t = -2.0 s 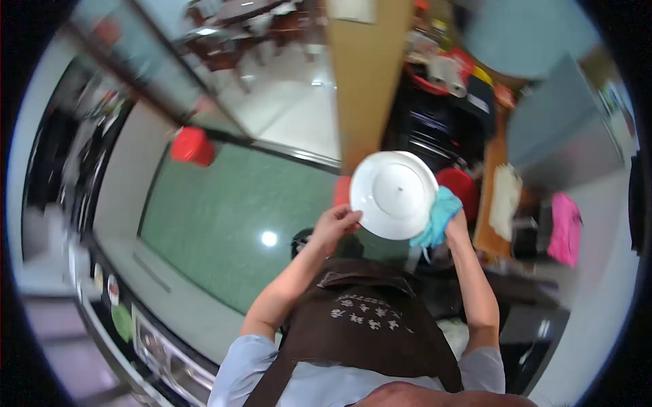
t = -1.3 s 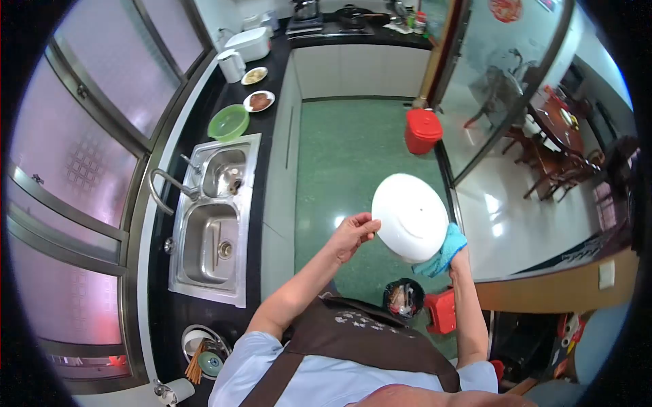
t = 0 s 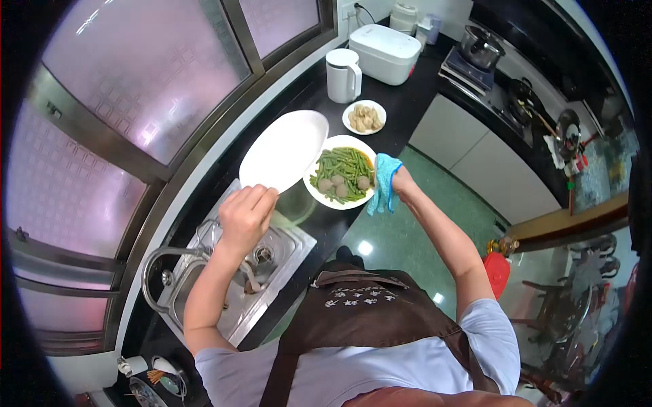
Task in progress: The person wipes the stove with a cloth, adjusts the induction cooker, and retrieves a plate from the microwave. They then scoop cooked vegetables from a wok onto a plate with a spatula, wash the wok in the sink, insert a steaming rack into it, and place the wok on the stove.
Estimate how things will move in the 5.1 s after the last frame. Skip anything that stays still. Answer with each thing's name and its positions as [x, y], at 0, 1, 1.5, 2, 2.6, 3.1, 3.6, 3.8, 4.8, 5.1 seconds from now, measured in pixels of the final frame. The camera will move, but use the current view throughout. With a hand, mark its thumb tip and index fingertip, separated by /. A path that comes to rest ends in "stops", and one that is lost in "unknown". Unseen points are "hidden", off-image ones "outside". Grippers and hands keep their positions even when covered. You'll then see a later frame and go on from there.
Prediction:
white plate: [283, 152] [255, 154] [254, 164] [237, 190] [223, 230] [214, 250] [242, 226] [274, 208] [306, 178] [305, 176]
plate of green beans and meatballs: [342, 172] [308, 123] stops
blue cloth: [384, 183] [333, 144] [334, 144] [380, 122] [289, 247] [303, 245] stops
green plastic basin: [290, 206] [290, 206] [290, 206] [290, 206] [290, 206] [281, 194] [249, 174] stops
plate of brown meat: [341, 182] [341, 182] [341, 182] [341, 182] [341, 182] [341, 182] [341, 182] [340, 180] [348, 149] [350, 152]
left hand: [275, 198]/[273, 196] [279, 185]/[274, 179] [283, 198]/[277, 190] [261, 225]/[256, 218] [248, 267]/[243, 261] [242, 287]/[237, 280] [261, 267]/[259, 256] [288, 248]/[287, 237] [310, 208]/[310, 205] [306, 204]/[307, 201]
right hand: [376, 173]/[374, 166] [330, 129]/[330, 128] [334, 131]/[333, 130] [369, 119]/[363, 118] [300, 245]/[284, 247] [305, 204]/[306, 211] [292, 205]/[289, 204] [336, 212]/[328, 209] [356, 181]/[343, 174] [390, 184]/[388, 182]

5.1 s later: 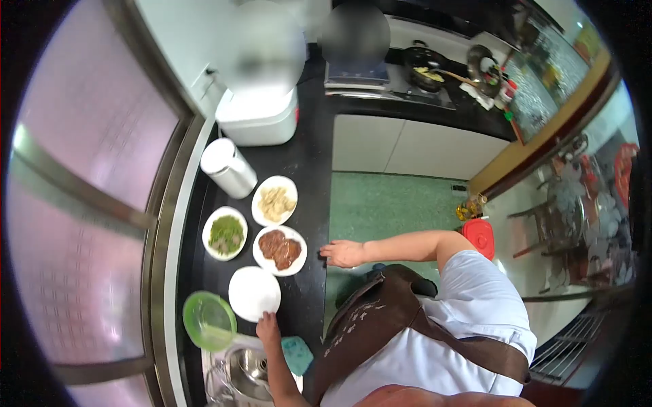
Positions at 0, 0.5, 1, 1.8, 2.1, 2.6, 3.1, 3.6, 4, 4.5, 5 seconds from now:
black wok: [423, 67] [423, 67] [423, 67] [427, 71] [426, 78] [414, 119] [375, 196] [340, 290] [303, 336] [293, 358] [291, 371]
metal spatula with wooden handle: [452, 75] [452, 75] [452, 75] [452, 75] [460, 64] [439, 83] [411, 173] [377, 254] [321, 279] [256, 258] [245, 259]
left hand: [272, 320]/[271, 317] [329, 252]/[320, 247] [448, 116]/[444, 120] [456, 95]/[453, 98] [461, 111]/[458, 114] [475, 163]/[474, 167] [470, 229]/[469, 235] [449, 278]/[450, 284] [405, 302]/[409, 307] [376, 314]/[381, 317] [376, 328]/[381, 331]
right hand: [336, 265]/[332, 262] [447, 219]/[442, 214] [476, 138]/[472, 133] [468, 87]/[463, 76] [479, 75]/[473, 67] [463, 74]/[454, 72] [439, 144]/[427, 150] [407, 220]/[392, 230] [344, 239]/[332, 251] [267, 224]/[261, 235] [252, 240]/[244, 244]

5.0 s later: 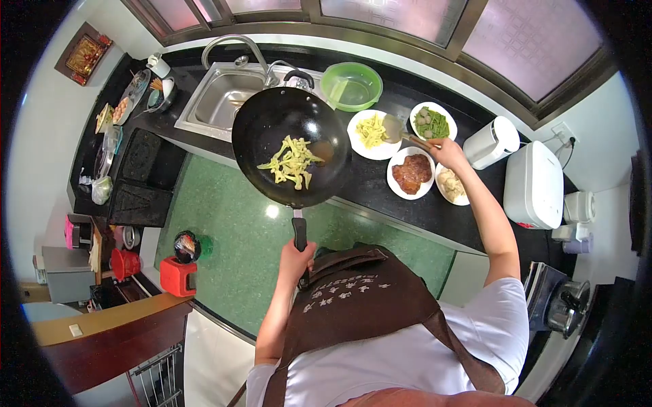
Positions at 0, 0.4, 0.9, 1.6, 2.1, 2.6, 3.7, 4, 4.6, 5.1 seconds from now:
black wok: [290, 147] [289, 141] [314, 131] [310, 136] [314, 137] [301, 134] [299, 134] [301, 136] [297, 133] [294, 139]
metal spatula with wooden handle: [413, 138] [404, 119] [349, 128] [380, 150] [366, 146] [414, 144] [382, 128] [362, 130] [361, 153] [362, 141]
left hand: [315, 244]/[309, 247] [309, 239]/[303, 242] [319, 233]/[313, 234] [306, 239]/[300, 240] [319, 236]/[313, 238] [311, 230]/[305, 233] [307, 235]/[300, 237] stops
right hand: [433, 149]/[429, 141] [437, 147]/[425, 128] [384, 143]/[354, 122] [421, 140]/[409, 140] [413, 164]/[398, 153] [452, 161]/[441, 153] [424, 144]/[413, 130] [407, 140]/[393, 127] [409, 159]/[395, 152] [412, 161]/[399, 151]

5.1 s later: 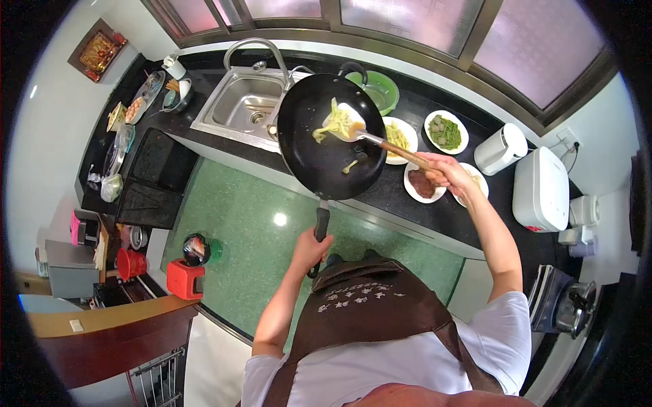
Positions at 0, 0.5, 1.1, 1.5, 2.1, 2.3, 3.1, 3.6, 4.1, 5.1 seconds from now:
black wok: [331, 136] [317, 142] [316, 141] [324, 136] [336, 138] [331, 139] [323, 141] [333, 137] [346, 145] [225, 151]
metal spatula with wooden handle: [385, 144] [436, 151] [429, 137] [400, 154] [361, 146] [379, 138] [439, 133] [404, 152] [366, 139] [315, 100]
left hand: [332, 237]/[326, 240] [324, 238]/[317, 240] [322, 236]/[315, 239] [324, 235]/[317, 239] [335, 241]/[328, 243] [335, 238]/[328, 240] [329, 237]/[323, 240] [333, 239]/[327, 242] [344, 245]/[337, 248] [251, 223]/[249, 228]
right hand: [432, 164]/[420, 154] [464, 166]/[457, 158] [451, 166]/[445, 149] [434, 151]/[425, 150] [405, 162]/[393, 154] [424, 157]/[411, 148] [465, 161]/[458, 144] [436, 153]/[425, 151] [409, 158]/[397, 150] [359, 129]/[355, 109]

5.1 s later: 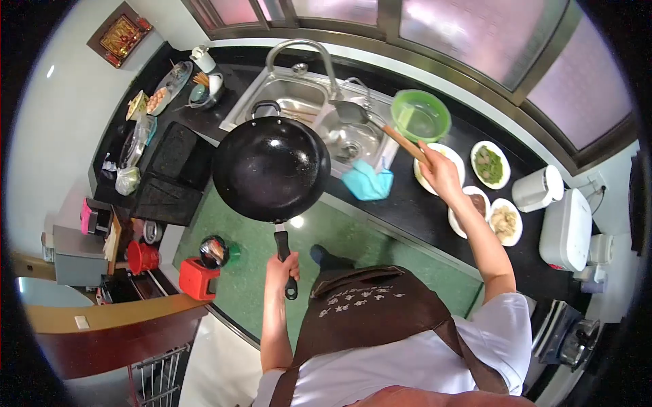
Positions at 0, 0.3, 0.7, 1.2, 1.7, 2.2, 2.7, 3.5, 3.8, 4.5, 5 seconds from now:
black wok: [271, 169] [234, 150] [236, 119] [244, 94] [258, 102] [255, 81] [259, 88] [257, 99] stops
metal spatula with wooden handle: [387, 129] [309, 103] [316, 98] [309, 107] [308, 120] [293, 118] stops
white dish brush: hidden [323, 140] [323, 140] [323, 140] [321, 135] [318, 129] [322, 119] [275, 101] [252, 117] [278, 103] [272, 102]
left hand: [297, 253]/[293, 257] [249, 225]/[245, 228] [237, 185]/[234, 189] [231, 146]/[227, 149] [212, 156]/[213, 157] [234, 143]/[230, 145] [227, 145]/[222, 145] [247, 150]/[242, 154] [250, 150]/[246, 154] stops
right hand: [424, 165]/[422, 142] [334, 119]/[338, 113] [333, 110]/[336, 104] [323, 121]/[329, 120] [316, 129]/[322, 129] [314, 136]/[323, 142] [327, 128]/[334, 131] [281, 114]/[282, 108] [267, 127]/[263, 119] [288, 114]/[283, 105] [281, 114]/[280, 109]

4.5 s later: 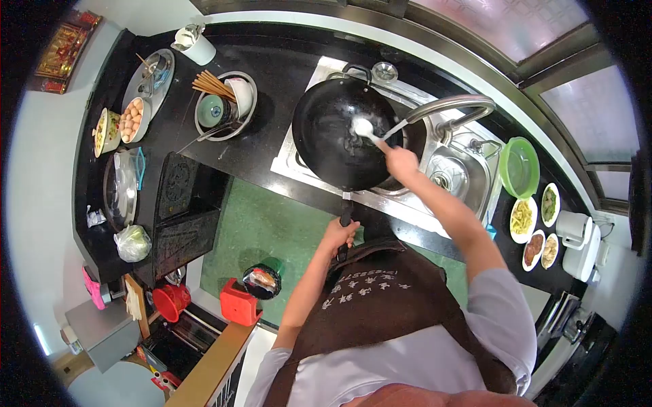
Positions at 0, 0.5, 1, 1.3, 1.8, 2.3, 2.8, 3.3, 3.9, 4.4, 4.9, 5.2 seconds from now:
white dish brush: [374, 138] [366, 136] [372, 130] [316, 145] [331, 129] [372, 141] [393, 150] [389, 166] [381, 157] [327, 103] [370, 143] [317, 137]
right hand: [390, 156]/[379, 140] [383, 157]/[377, 146] [384, 158]/[382, 139] [339, 174]/[334, 153] [349, 154]/[345, 136] [390, 161]/[381, 144] [412, 172]/[400, 152] [411, 188]/[396, 167] [395, 180]/[387, 161] [317, 125]/[328, 108] [381, 171]/[378, 148] [338, 169]/[331, 144]

